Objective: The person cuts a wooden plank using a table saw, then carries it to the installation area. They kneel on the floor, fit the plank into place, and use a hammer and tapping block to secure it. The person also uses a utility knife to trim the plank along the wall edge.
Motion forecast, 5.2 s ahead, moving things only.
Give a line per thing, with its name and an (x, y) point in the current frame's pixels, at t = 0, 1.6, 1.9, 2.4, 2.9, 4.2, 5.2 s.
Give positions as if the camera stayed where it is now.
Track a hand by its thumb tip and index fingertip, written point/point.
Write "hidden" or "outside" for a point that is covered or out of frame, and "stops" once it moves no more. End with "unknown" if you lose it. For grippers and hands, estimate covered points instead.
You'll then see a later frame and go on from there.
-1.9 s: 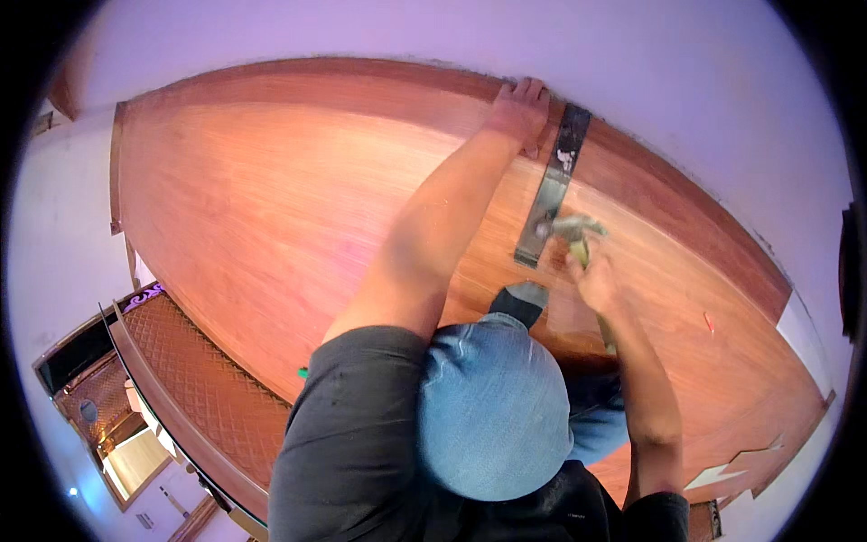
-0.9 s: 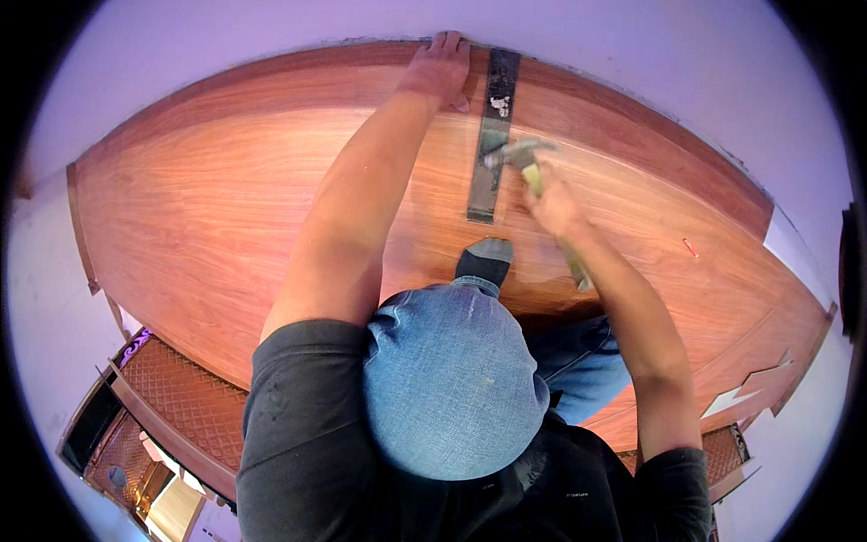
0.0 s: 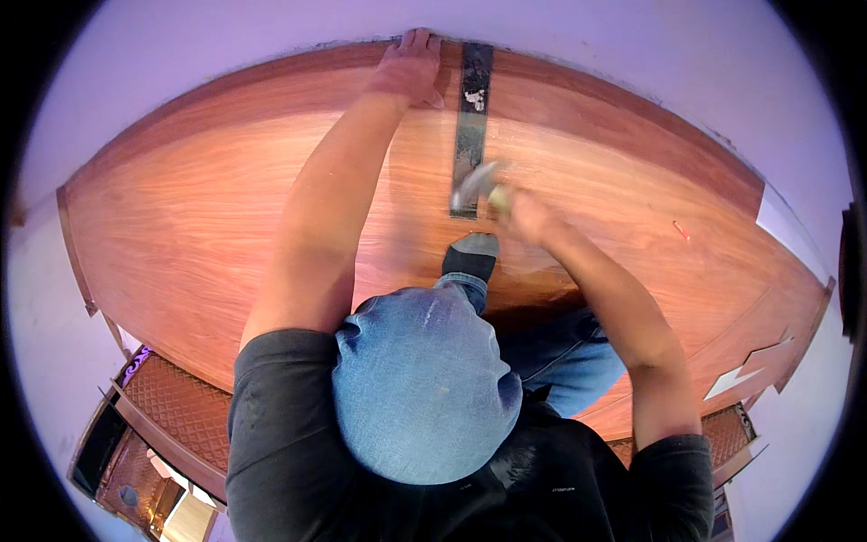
claw hammer with wooden handle: (507, 203) (475, 189) (460, 213) (538, 262) (625, 286) (574, 287) (625, 335)
black metal pull bar: (471, 129) (430, 132) (388, 128) (345, 143) (639, 181) (704, 174) (710, 170)
left hand: (436, 98)/(434, 40) (448, 75)/(411, 59) (411, 73)/(376, 73) (374, 74)/(364, 62) (671, 142)/(650, 123) (699, 131)/(707, 108) (623, 133)/(651, 111)
right hand: (496, 216)/(500, 191) (463, 201)/(470, 174) (457, 219)/(462, 203) (515, 261)/(521, 248) (606, 245)/(636, 230) (592, 301)/(598, 289) (624, 337)/(627, 333)

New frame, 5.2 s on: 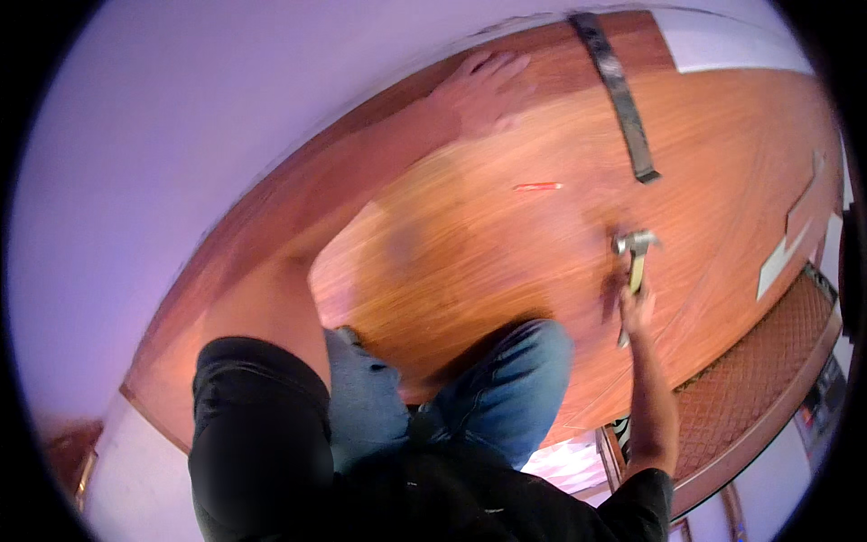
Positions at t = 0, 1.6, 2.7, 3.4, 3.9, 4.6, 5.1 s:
claw hammer with wooden handle: (634, 278) (599, 280) (609, 272) (609, 272) (609, 272) (609, 272) hidden
green utility knife: (374, 440) (374, 440) (374, 440) (374, 440) (374, 440) (334, 415) (302, 275)
left hand: (512, 121)/(526, 81) (294, 243)/(270, 217) unknown
right hand: (625, 286)/(628, 279) (555, 295)/(561, 286) (550, 306)/(555, 297) (479, 315)/(486, 304) (483, 222)/(487, 216) (413, 327)/(401, 313) (297, 289)/(292, 269)

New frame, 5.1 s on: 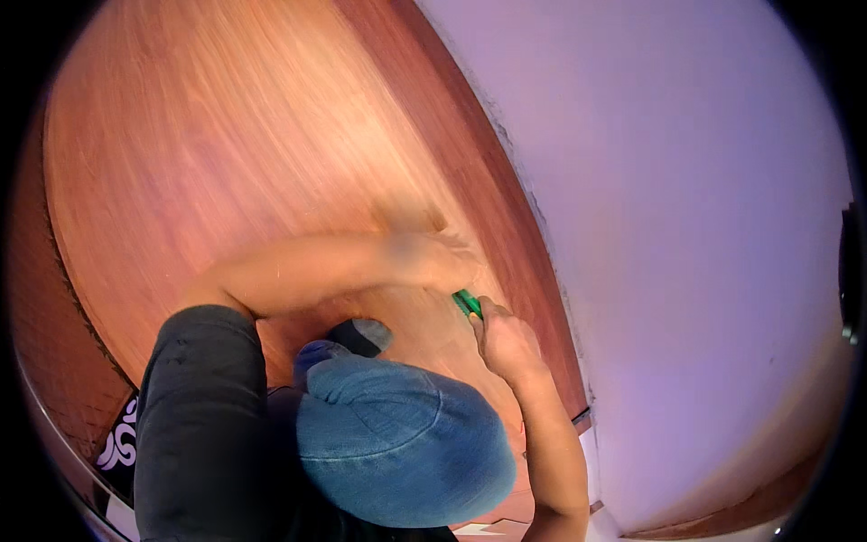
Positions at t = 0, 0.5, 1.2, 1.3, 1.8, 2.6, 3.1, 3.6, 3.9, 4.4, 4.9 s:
green utility knife: (469, 304) (527, 193) (520, 173) stops
left hand: (455, 287)/(463, 279) (509, 206)/(510, 212) (521, 172)/(532, 190) (522, 173)/(531, 192) (519, 172)/(527, 191) (516, 166)/(527, 190) (520, 174)/(527, 197) stops
right hand: (478, 323)/(487, 304) (526, 211)/(536, 189) (523, 190)/(530, 171) (522, 190)/(530, 170) (522, 194)/(528, 170) (520, 190)/(527, 164) (522, 197)/(531, 170) (517, 197)/(527, 170) (521, 194)/(530, 168) stops

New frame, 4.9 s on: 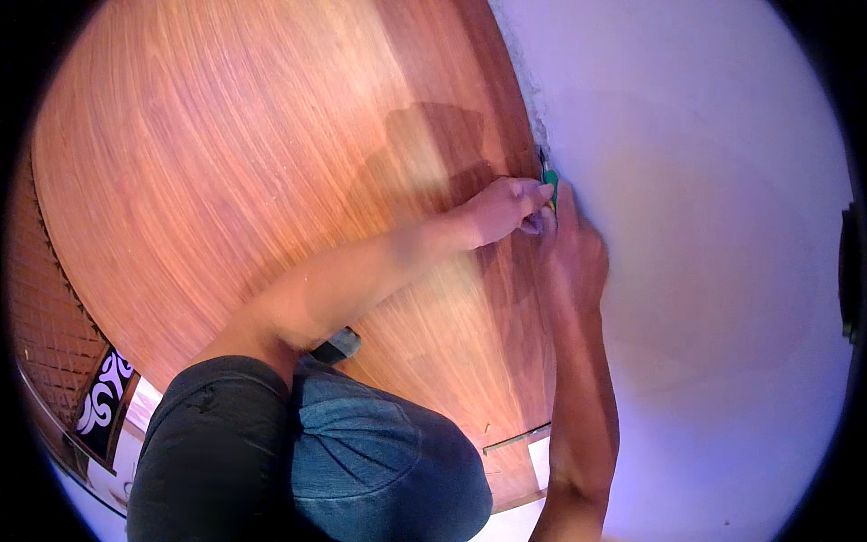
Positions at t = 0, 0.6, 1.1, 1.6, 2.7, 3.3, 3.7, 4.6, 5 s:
claw hammer with wooden handle: hidden hidden (401, 463) (401, 463) (401, 453) (476, 414) hidden hidden (482, 470)
green utility knife: (550, 183) (566, 305) (436, 461) (334, 436) (330, 464) (345, 469) (354, 472) (380, 496) (380, 496)
long wooden floor plank: hidden hidden hidden (404, 483) (404, 483) (404, 483) (404, 483) (444, 483) (450, 478)
left hand: (551, 189)/(552, 217) (525, 297)/(524, 274) (332, 126)/(325, 76) (337, 278)/(330, 254) (419, 440)/(422, 441) (483, 403)/(491, 400) (551, 440)/(554, 436) (500, 475)/(509, 464) (490, 454)/(495, 444)
right hand: (547, 216)/(563, 185) (552, 326)/(576, 310) (432, 470)/(430, 470) (334, 445)/(331, 442) (330, 466)/(328, 466) (308, 488)/(300, 484) (353, 474)/(346, 474) (389, 466)/(381, 461) (384, 470)/(375, 466)

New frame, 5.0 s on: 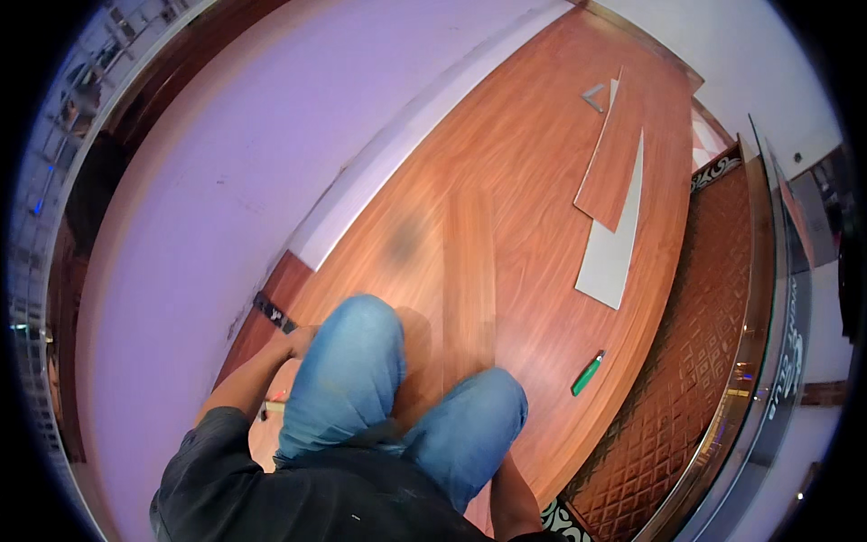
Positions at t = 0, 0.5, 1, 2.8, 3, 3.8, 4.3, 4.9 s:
long wooden floor plank: (470, 312) (557, 257) (619, 122) (376, 204) (381, 183) (373, 170) (368, 175) (366, 173)
left hand: (328, 350)/(328, 339) (359, 292)/(356, 293) (332, 265)/(327, 267) (348, 278)/(350, 273) (337, 259)/(342, 253) (343, 220)/(346, 217) stops
right hand: (498, 410)/(500, 420) (574, 359)/(577, 377) (676, 179)/(692, 194) (463, 123)/(464, 131) (462, 104)/(456, 116) (471, 67)/(467, 75) (460, 68)/(456, 77) (459, 65)/(454, 73)

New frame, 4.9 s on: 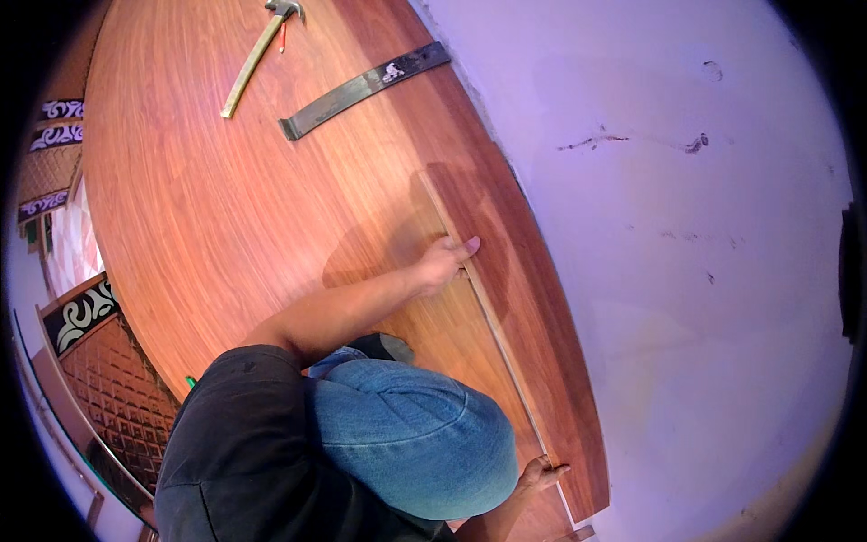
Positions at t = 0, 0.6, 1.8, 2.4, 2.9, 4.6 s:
long wooden floor plank: (531, 305) (525, 307) (516, 324) (521, 330) (520, 340) (510, 296)
red pencil: (282, 37) (282, 37) (282, 37) (282, 37) (282, 37) (243, 21)
left hand: (476, 240)/(483, 247) (466, 270)/(457, 266) (442, 247)/(450, 203) (438, 241)/(452, 201) (427, 230)/(445, 197) (257, 31)/(259, 18)
right hand: (571, 465)/(569, 453) (570, 465)/(567, 449) (557, 445)/(555, 432) (548, 430)/(534, 435) (544, 416)/(527, 427) (487, 388)/(475, 389)

